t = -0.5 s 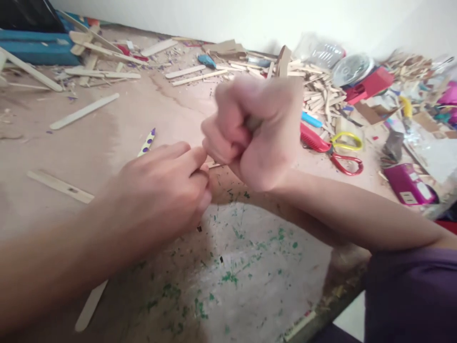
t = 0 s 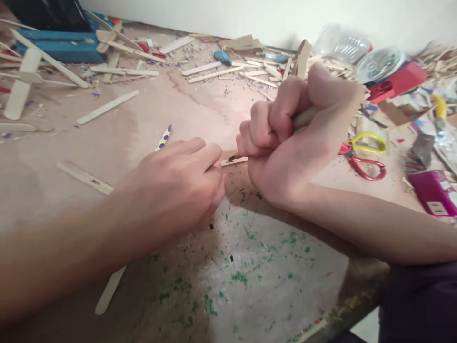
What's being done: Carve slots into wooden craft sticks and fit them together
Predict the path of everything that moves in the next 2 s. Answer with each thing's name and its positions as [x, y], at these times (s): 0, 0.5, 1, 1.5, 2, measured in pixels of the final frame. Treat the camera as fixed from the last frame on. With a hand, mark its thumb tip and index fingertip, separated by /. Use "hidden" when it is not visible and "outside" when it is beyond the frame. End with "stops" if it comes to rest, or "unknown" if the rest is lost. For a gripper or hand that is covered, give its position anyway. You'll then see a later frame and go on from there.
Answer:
wooden-handled carving chisel: [289, 126] [278, 117] [285, 99] [291, 101] [306, 82]
slotted wooden craft stick: [230, 162] [228, 162] [231, 161] [232, 159] [228, 151]
left hand: [220, 177]/[205, 193] [221, 176]/[210, 184] [211, 177]/[204, 195] [209, 173]/[206, 194] [206, 146]/[207, 173]
right hand: [287, 68]/[297, 136] [240, 61]/[299, 121] [213, 47]/[310, 109] [264, 53]/[313, 107] [308, 8]/[310, 108]

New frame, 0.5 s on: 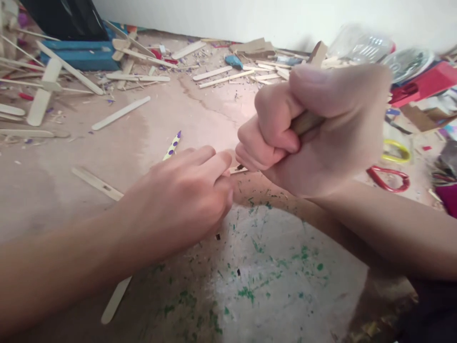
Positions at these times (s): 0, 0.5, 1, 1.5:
wooden-handled carving chisel: [296, 129] [306, 110] [311, 111] [328, 90]
slotted wooden craft stick: [236, 170] [240, 169] [241, 167] [237, 159]
left hand: [229, 185]/[218, 191] [219, 185]/[212, 203] [217, 182]/[213, 202] [215, 154]/[215, 181]
right hand: [256, 68]/[322, 135] [228, 56]/[334, 121] [281, 59]/[336, 118] [336, 10]/[331, 118]

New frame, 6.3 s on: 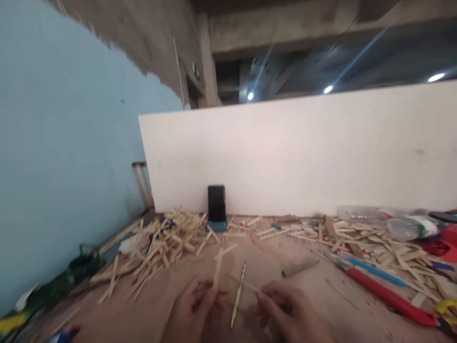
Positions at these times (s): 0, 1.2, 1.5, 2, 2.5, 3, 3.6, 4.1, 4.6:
slotted wooden craft stick: hidden [238, 304] [238, 310] [235, 311] [231, 319] [216, 279] stops
slotted wooden craft stick: hidden [236, 297] [241, 306] [251, 322] [238, 319] [221, 277] stops
plain wooden craft stick: hidden [228, 340] [228, 340] [228, 340] [228, 340] [228, 340] outside outside outside

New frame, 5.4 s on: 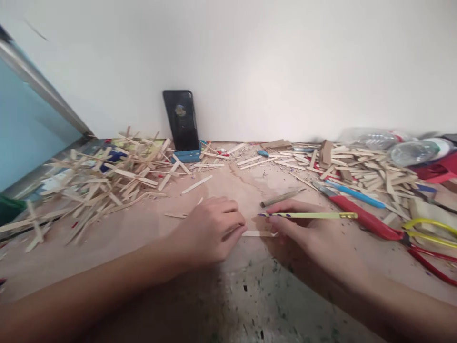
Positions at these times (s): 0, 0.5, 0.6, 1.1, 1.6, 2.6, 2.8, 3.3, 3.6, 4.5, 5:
yellow pencil with purple dots: [308, 215] [297, 224] [298, 224] [315, 223] [306, 219] stops
left hand: [246, 226]/[241, 234] [244, 235]/[240, 243] [243, 237]/[240, 243] [243, 235]/[245, 240] [240, 235]/[246, 237] [241, 235]/[245, 237] [242, 234]/[244, 238] [239, 234]/[242, 240] [240, 234]/[240, 242] stops
right hand: [269, 214]/[265, 219] [267, 226]/[264, 224] [268, 224]/[267, 222] [269, 222]/[266, 228] [266, 226]/[264, 230] [263, 226]/[263, 231] [262, 227]/[262, 233] [264, 227]/[263, 232] [264, 226]/[264, 232] stops

